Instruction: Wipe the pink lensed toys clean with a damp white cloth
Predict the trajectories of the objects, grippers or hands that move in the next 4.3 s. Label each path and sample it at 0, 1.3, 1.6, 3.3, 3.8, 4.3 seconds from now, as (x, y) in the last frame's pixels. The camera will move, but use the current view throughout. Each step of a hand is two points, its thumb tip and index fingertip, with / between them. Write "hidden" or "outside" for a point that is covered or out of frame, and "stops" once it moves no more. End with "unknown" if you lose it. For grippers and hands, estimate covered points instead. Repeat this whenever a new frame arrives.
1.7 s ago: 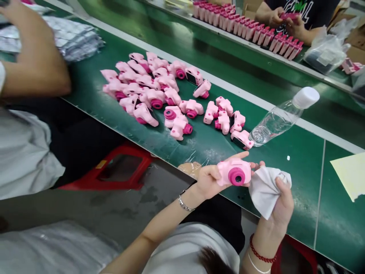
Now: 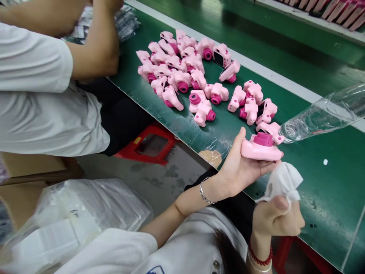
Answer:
white cloth: (282, 185) hidden (286, 160) (282, 192) (312, 178) (270, 173)
pink toy camera: (261, 148) (248, 161) (251, 177) (256, 165) (278, 176) (276, 167)
left hand: (243, 131)/(273, 142) (240, 145)/(255, 152) (250, 157)/(259, 163) (262, 146)/(272, 150) (290, 204)/(279, 157) (270, 182)/(275, 156)

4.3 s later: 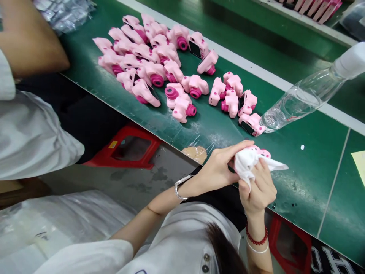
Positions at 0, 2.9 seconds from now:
white cloth: (251, 162) (336, 203)
pink toy camera: (252, 123) (246, 160)
left hand: (252, 171)/(255, 145) (238, 153)/(259, 150)
right hand: (238, 181)/(233, 175) (320, 186)/(309, 194)

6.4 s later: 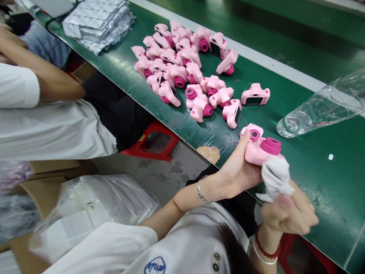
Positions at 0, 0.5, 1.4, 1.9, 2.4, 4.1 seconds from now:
white cloth: (276, 177) (287, 184) (312, 171) (273, 189) (305, 188) (299, 192)
pink toy camera: (263, 151) (262, 150) (259, 158) (258, 160) (261, 158) hidden
left hand: (246, 134)/(281, 149) (243, 133)/(280, 142) (249, 141)/(278, 152) (249, 144)/(281, 153) (246, 138)/(278, 154) (336, 144)/(330, 86)
right hand: (272, 190)/(257, 192) (245, 186)/(241, 181) (331, 183)/(304, 182) (295, 201)/(260, 193) (291, 208)/(296, 178) (333, 198)/(317, 184)

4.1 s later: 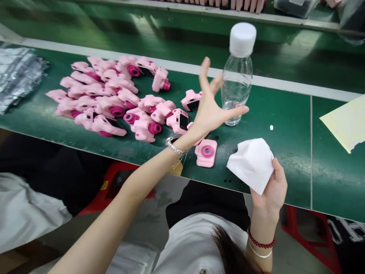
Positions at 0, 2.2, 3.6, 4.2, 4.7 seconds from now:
white cloth: (252, 163) (310, 177) (248, 164) (223, 176) (222, 176)
clear plastic bottle with white cap: (238, 76) (244, 105) (214, 84) stops
pink toy camera: hidden hidden (204, 181) (191, 163) (196, 165)
left hand: (250, 113)/(230, 71) (244, 132)/(242, 90) (215, 203)/(213, 148) (165, 193)/(213, 145) (155, 184)/(220, 147)
right hand: (273, 156)/(263, 150) (305, 172)/(318, 153) (237, 174)/(233, 161) (225, 169)/(217, 171) (208, 184)/(203, 182)

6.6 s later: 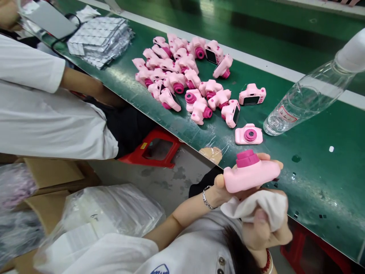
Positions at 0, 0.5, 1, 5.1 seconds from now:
white cloth: hidden (285, 175) (274, 160) outside
pink toy camera: (251, 172) (251, 172) (250, 162) (268, 164)
left hand: (220, 176)/(267, 158) (232, 187)/(267, 156) (233, 164)/(269, 157) (252, 167)/(269, 156)

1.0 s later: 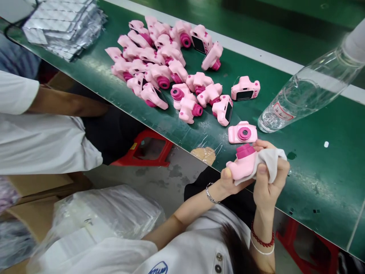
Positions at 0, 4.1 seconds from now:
white cloth: (269, 162) outside
pink toy camera: (244, 164) (263, 168)
left hand: (226, 168)/(264, 157) (246, 174)/(265, 157)
right hand: (254, 166)/(257, 166) outside

